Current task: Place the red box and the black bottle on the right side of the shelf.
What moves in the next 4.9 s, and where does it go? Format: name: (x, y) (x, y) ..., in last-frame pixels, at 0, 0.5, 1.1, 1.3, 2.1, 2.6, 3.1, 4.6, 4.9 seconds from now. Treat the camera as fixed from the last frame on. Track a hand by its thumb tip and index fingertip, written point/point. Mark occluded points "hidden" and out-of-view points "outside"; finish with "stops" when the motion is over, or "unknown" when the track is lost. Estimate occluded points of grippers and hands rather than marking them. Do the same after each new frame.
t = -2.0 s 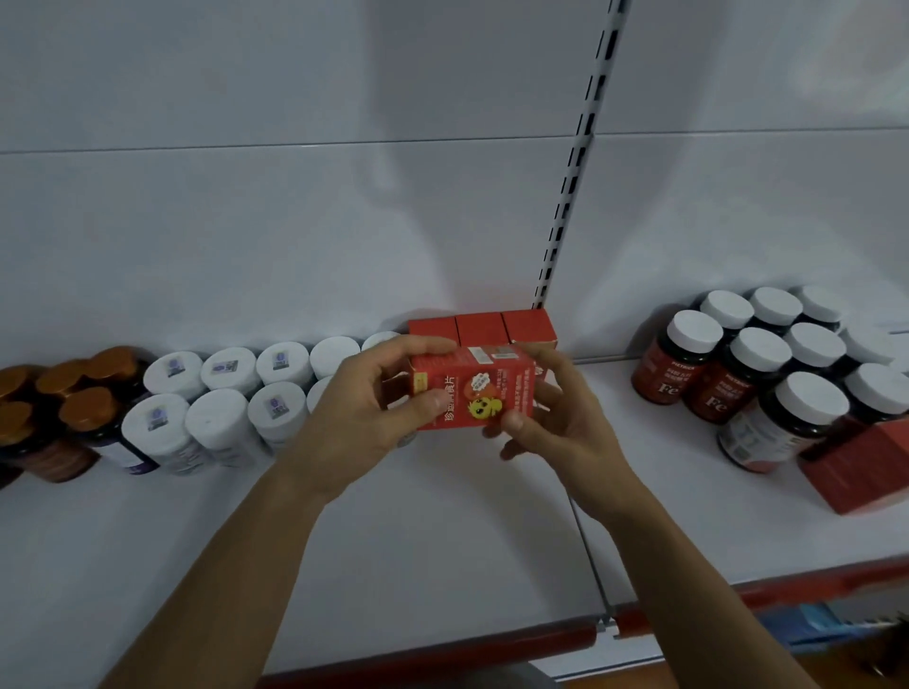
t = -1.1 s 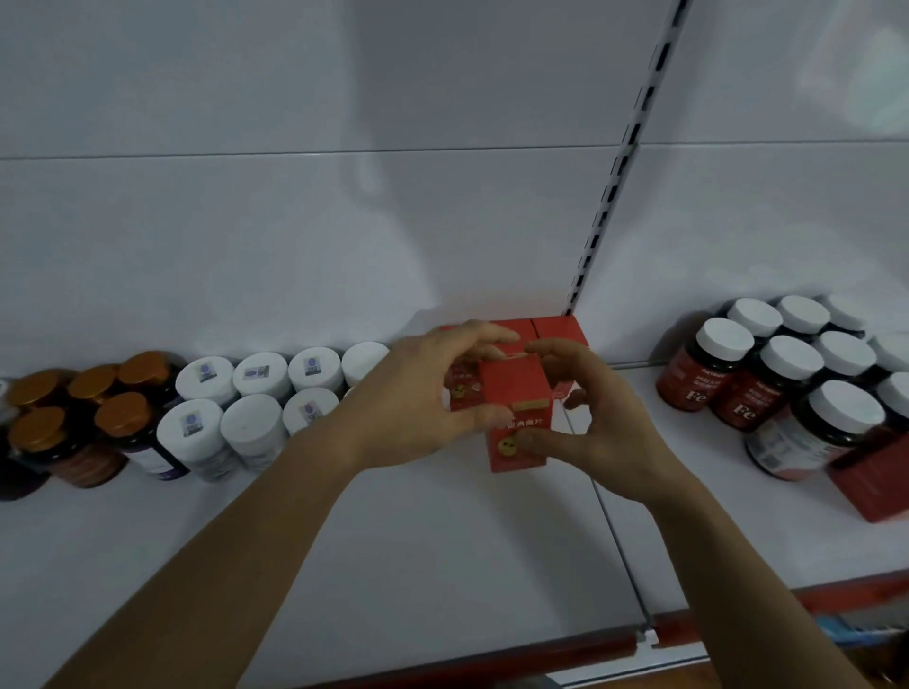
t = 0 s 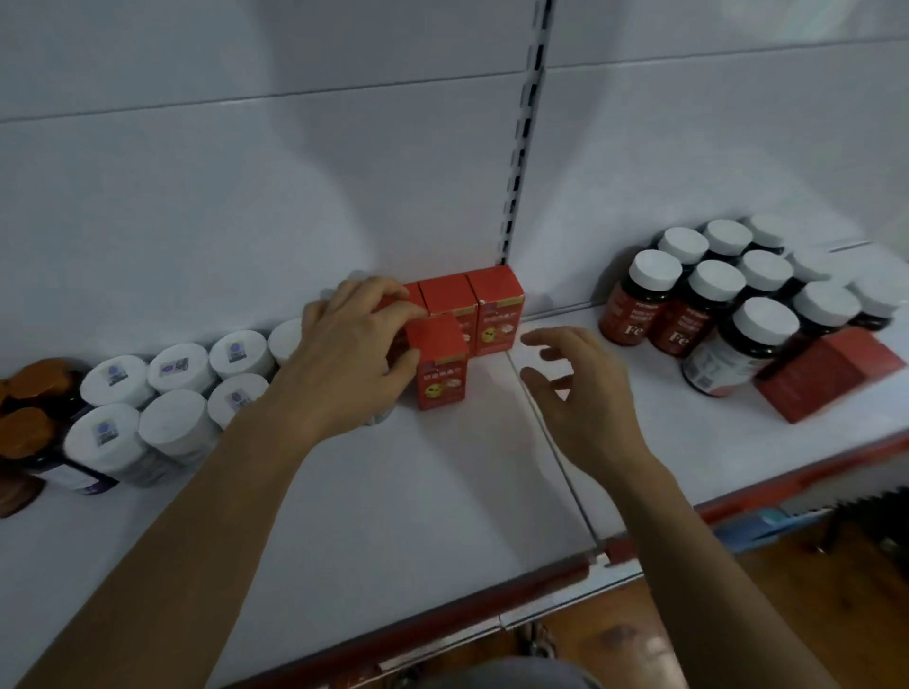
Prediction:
red cartoon box: (829, 374) (899, 369) (772, 385) (679, 373) (498, 348) (491, 351) (502, 346) stops
black bottle with white cap: (639, 298) (639, 298) (639, 298) (639, 298) (639, 298) (639, 298) (639, 298) (599, 371) (631, 338)
black bottle with white cap: (739, 347) (739, 347) (739, 347) (739, 347) (739, 347) (739, 347) (720, 358) (564, 300) (585, 273)
black bottle with white cap: (679, 251) (679, 251) (679, 251) (679, 251) (679, 251) (679, 251) (679, 251) (679, 251) (669, 280)
left hand: (418, 349)/(425, 311) (658, 407)/(653, 382) (699, 442)/(663, 362) (608, 414)/(572, 361) (445, 377)/(443, 308) (442, 382)/(437, 309) (567, 326)/(559, 273) (590, 352)/(563, 305) (613, 327)/(596, 275)
right hand: (524, 369)/(525, 331) (823, 391)/(880, 356) (717, 379)/(711, 347) (648, 381)/(631, 330) (483, 370)/(506, 304) (473, 377)/(510, 300) (716, 307)/(730, 269) (549, 291)/(557, 267) (671, 237)/(661, 217)

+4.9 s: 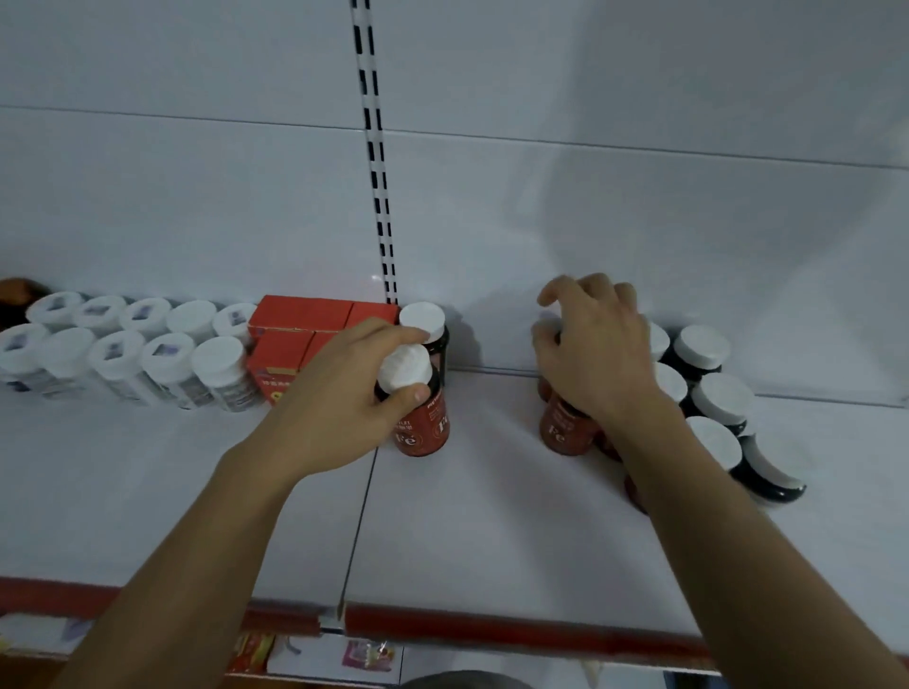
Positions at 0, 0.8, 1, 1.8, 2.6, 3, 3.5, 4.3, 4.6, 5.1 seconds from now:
black bottle with white cap: (413, 401) (403, 390) (433, 350) (522, 354) (547, 338) stops
black bottle with white cap: (557, 367) (470, 352) (474, 325) (473, 351) (478, 328) stops
black bottle with white cap: (571, 423) (571, 423) (571, 423) (571, 423) (530, 415) (449, 385) (458, 379) (440, 364) stops
black bottle with white cap: (668, 386) (668, 386) (668, 386) (668, 386) (624, 405) (523, 394) (538, 370) stops
black bottle with white cap: (706, 452) (706, 452) (706, 452) (706, 452) (706, 452) (706, 452) (706, 452) (598, 439) (511, 433) (580, 402)
black bottle with white cap: (655, 341) (655, 341) (655, 341) (655, 341) (655, 341) (655, 341) (635, 368) (649, 369) (644, 372) (636, 377)
black bottle with white cap: (719, 403) (719, 403) (719, 403) (719, 403) (719, 403) (719, 403) (705, 411) (680, 424) (594, 385) (600, 341)
left hand: (423, 388)/(428, 333) (413, 380)/(416, 325) (447, 328)/(446, 278) (442, 340)/(465, 329) (541, 406)/(535, 373) (456, 378)/(453, 349) (495, 364)/(502, 346) (608, 431)/(594, 389) (522, 427)/(508, 380) (595, 384)/(590, 344)
right hand: (545, 320)/(548, 298) (474, 329)/(491, 301) (452, 388)/(469, 286) (507, 356)/(549, 322) (616, 397)/(604, 351) (504, 385)/(521, 347) (653, 342)/(651, 310) (666, 407)/(679, 369) (593, 371)/(603, 339) (609, 332)/(626, 304)

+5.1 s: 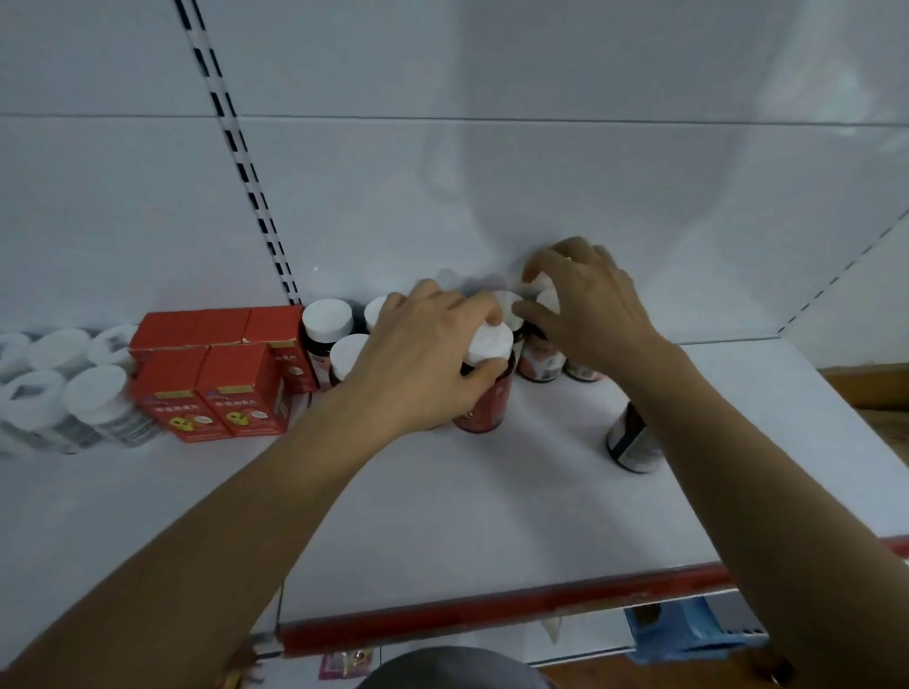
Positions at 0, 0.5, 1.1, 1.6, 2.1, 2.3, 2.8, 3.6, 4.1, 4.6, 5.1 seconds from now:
black bottle with white cap: (351, 359) (351, 359) (351, 359) (351, 359) (351, 359) (370, 369) (360, 384) (338, 391) (333, 391) stops
black bottle with white cap: (435, 353) (435, 353) (435, 353) (435, 353) (428, 379) (412, 384) stops
black bottle with white cap: (543, 345) (550, 336) (556, 315) stops
black bottle with white cap: (582, 368) (582, 368) (582, 368) (582, 368) (599, 339) (609, 365) (590, 384) (572, 372) stops
black bottle with white cap: (635, 442) (635, 442) (628, 414) (530, 374) stops
left hand: (502, 358)/(494, 319) (498, 364)/(491, 328) (505, 356)/(492, 320) (503, 357)/(491, 325) (454, 372)/(451, 332) (413, 371)/(409, 329) (382, 417)/(333, 348) (395, 424)/(315, 350) stops
right hand: (515, 305)/(528, 276) (550, 322)/(540, 277) (626, 408)/(614, 363) (576, 309)/(589, 289) (600, 328)/(613, 307) (613, 350)/(636, 322) (561, 405)/(592, 354) (526, 413)/(573, 328) (522, 411)/(576, 331) (516, 413)/(576, 337) (528, 409)/(576, 339)

